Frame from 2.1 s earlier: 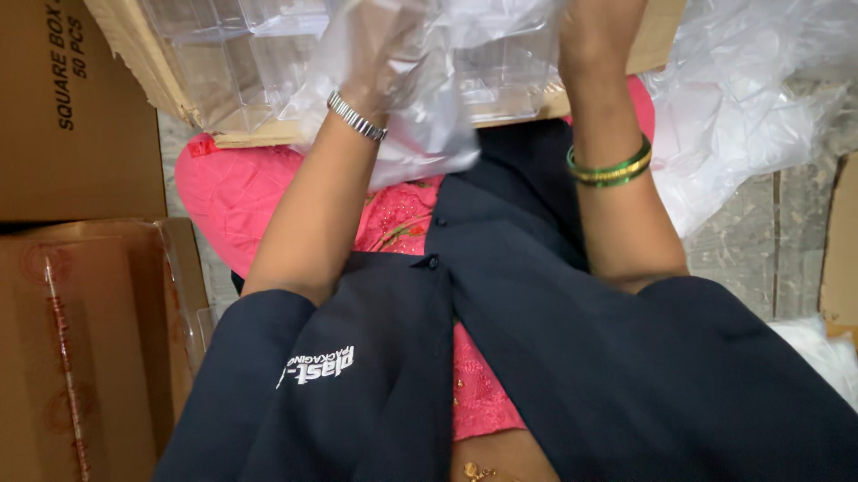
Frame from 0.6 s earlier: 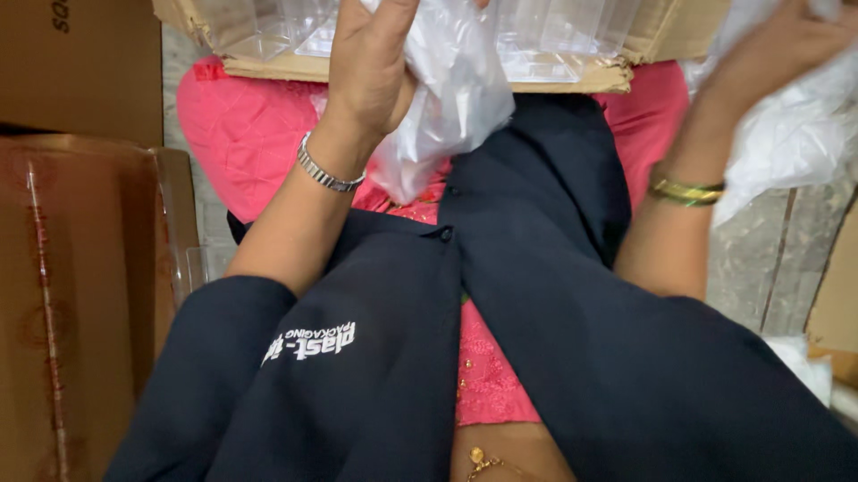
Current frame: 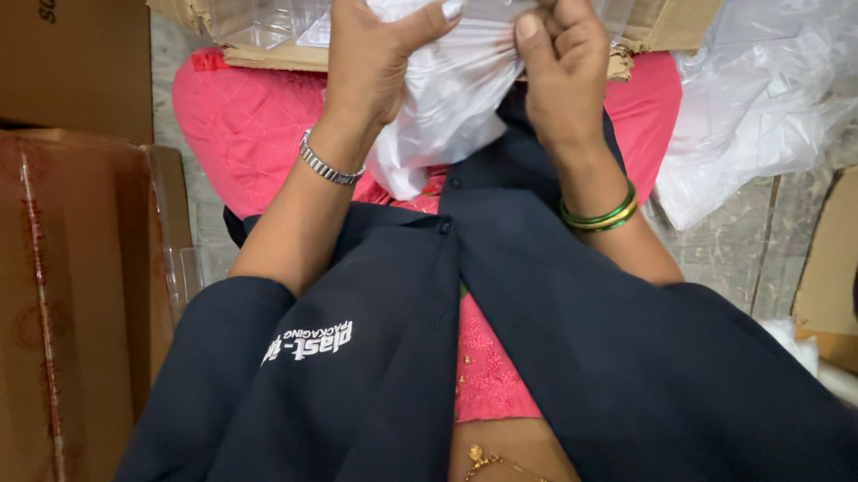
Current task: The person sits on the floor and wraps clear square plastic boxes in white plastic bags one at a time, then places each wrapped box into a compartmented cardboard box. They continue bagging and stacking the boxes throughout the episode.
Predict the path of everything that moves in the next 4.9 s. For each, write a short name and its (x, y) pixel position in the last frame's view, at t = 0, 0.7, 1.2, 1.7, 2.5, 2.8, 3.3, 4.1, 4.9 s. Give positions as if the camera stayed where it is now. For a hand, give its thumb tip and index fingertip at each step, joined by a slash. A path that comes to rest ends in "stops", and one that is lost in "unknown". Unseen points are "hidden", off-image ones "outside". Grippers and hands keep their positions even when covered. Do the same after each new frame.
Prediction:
bunch of white plastic bags: (422, 107) (450, 112) (443, 116) (376, 95) (404, 106) (486, 94) (478, 78) (419, 110) (424, 103)
white plastic bag: (469, 60) (508, 71) (510, 173) (494, 100) (613, 183) (708, 175) hidden hidden hidden
clear square plastic box: hidden hidden hidden hidden (624, 187) (702, 176) hidden hidden hidden
left hand: (454, 17)/outside (472, 8)/(467, 37) (470, 60)/(466, 47) outside/(478, 13) (535, 52)/(495, 69) (526, 55)/(509, 27) (505, 21)/(499, 22) (432, 41)/(416, 22) (445, 19)/(441, 14)
right hand: (518, 17)/(512, 2) (599, 7)/(577, 49) (656, 123)/(634, 123) unknown

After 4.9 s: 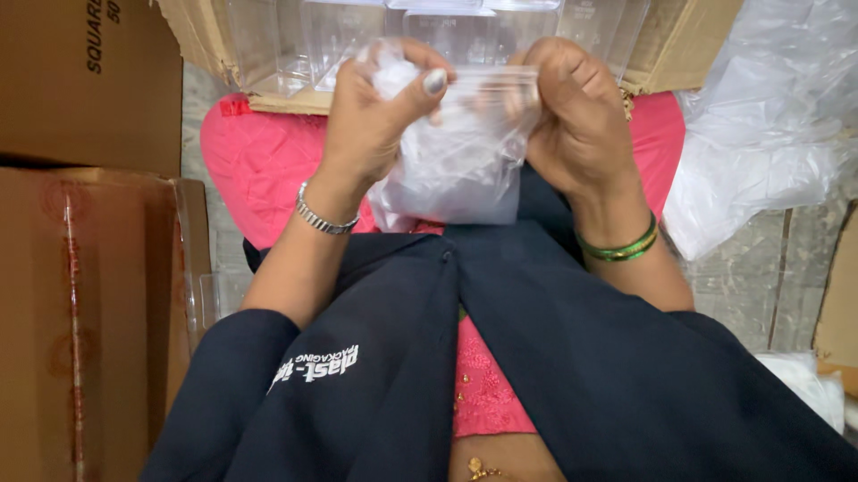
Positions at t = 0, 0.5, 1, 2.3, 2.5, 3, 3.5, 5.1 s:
bunch of white plastic bags: (422, 154) (426, 130) (429, 107) (463, 138) (443, 153) (398, 172) (377, 122) outside
white plastic bag: (469, 141) (542, 94) (607, 53) hidden hidden hidden hidden hidden
white plastic bag: hidden hidden hidden hidden (483, 127) (445, 152) (430, 93) hidden

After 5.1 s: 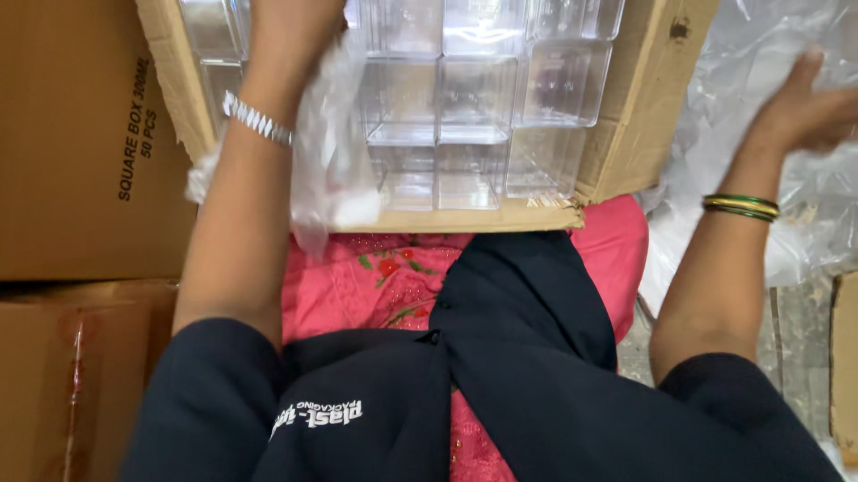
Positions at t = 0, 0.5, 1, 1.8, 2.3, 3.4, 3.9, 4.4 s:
bunch of white plastic bags: (322, 141) (290, 145) (260, 150) (376, 327) (371, 308) (391, 275) (352, 283) (403, 311)
white plastic bag: hidden hidden hidden (410, 306) (432, 300) (517, 249) (456, 293) (504, 294)
clear square plastic box: hidden hidden hidden hidden hidden (517, 245) (459, 303) (521, 293)

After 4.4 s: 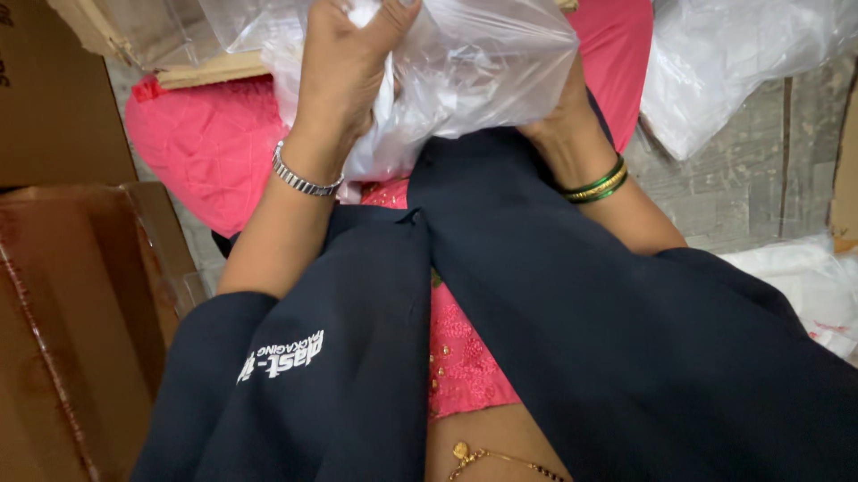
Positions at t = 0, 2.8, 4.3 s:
bunch of white plastic bags: (369, 107) (345, 97) (349, 121)
left hand: (407, 1)/(403, 14) outside (340, 47)/(350, 43)
right hand: (515, 14)/outside (338, 120)/(334, 96) outside/(423, 4)

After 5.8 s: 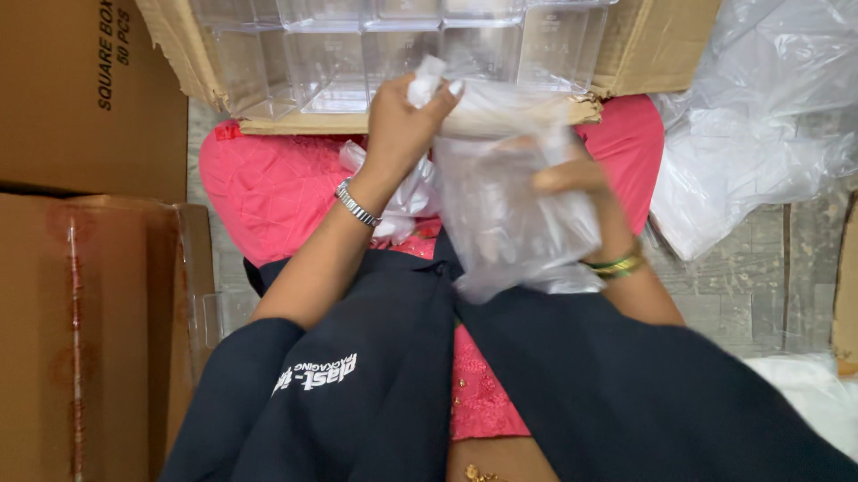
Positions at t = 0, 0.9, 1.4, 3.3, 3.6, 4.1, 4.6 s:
bunch of white plastic bags: (402, 181) (428, 136) (374, 142) (390, 33) (409, 94) (443, 195) (346, 125)
white plastic bag: hidden hidden (410, 94) outside outside (477, 101) (465, 214)
clear square plastic box: hidden hidden hidden hidden outside (486, 93) (477, 230)
left hand: (456, 95)/(449, 97) (436, 65)/(417, 40) (385, 63)/(375, 44) outside outside (428, 58)/(451, 55) (475, 75)/(448, 103)
right hand: (583, 151)/(533, 131) outside (452, 61)/(452, 47) outside outside (540, 55)/(531, 12) (486, 165)/(458, 154)

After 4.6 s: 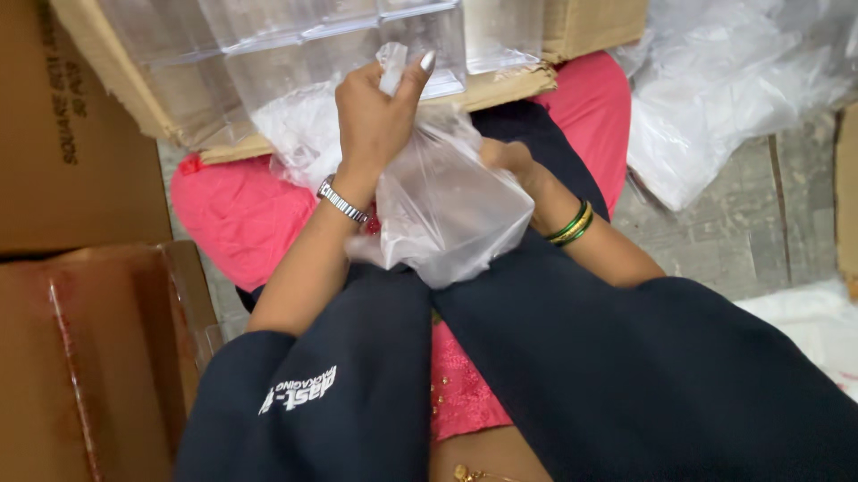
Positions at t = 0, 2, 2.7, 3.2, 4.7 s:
bunch of white plastic bags: (308, 134) (299, 136) (384, 138) (380, 148) (354, 133)
white plastic bag: hidden hidden hidden (428, 141) (481, 139)
left hand: (426, 60)/(406, 93) (283, 92)/(268, 70) (379, 86)/(366, 57) (368, 90)/(349, 77) (392, 43)/(388, 51)
right hand: (453, 148)/(424, 143) outside (397, 94)/(403, 81) (439, 52)/(441, 42) (477, 46)/(436, 53)

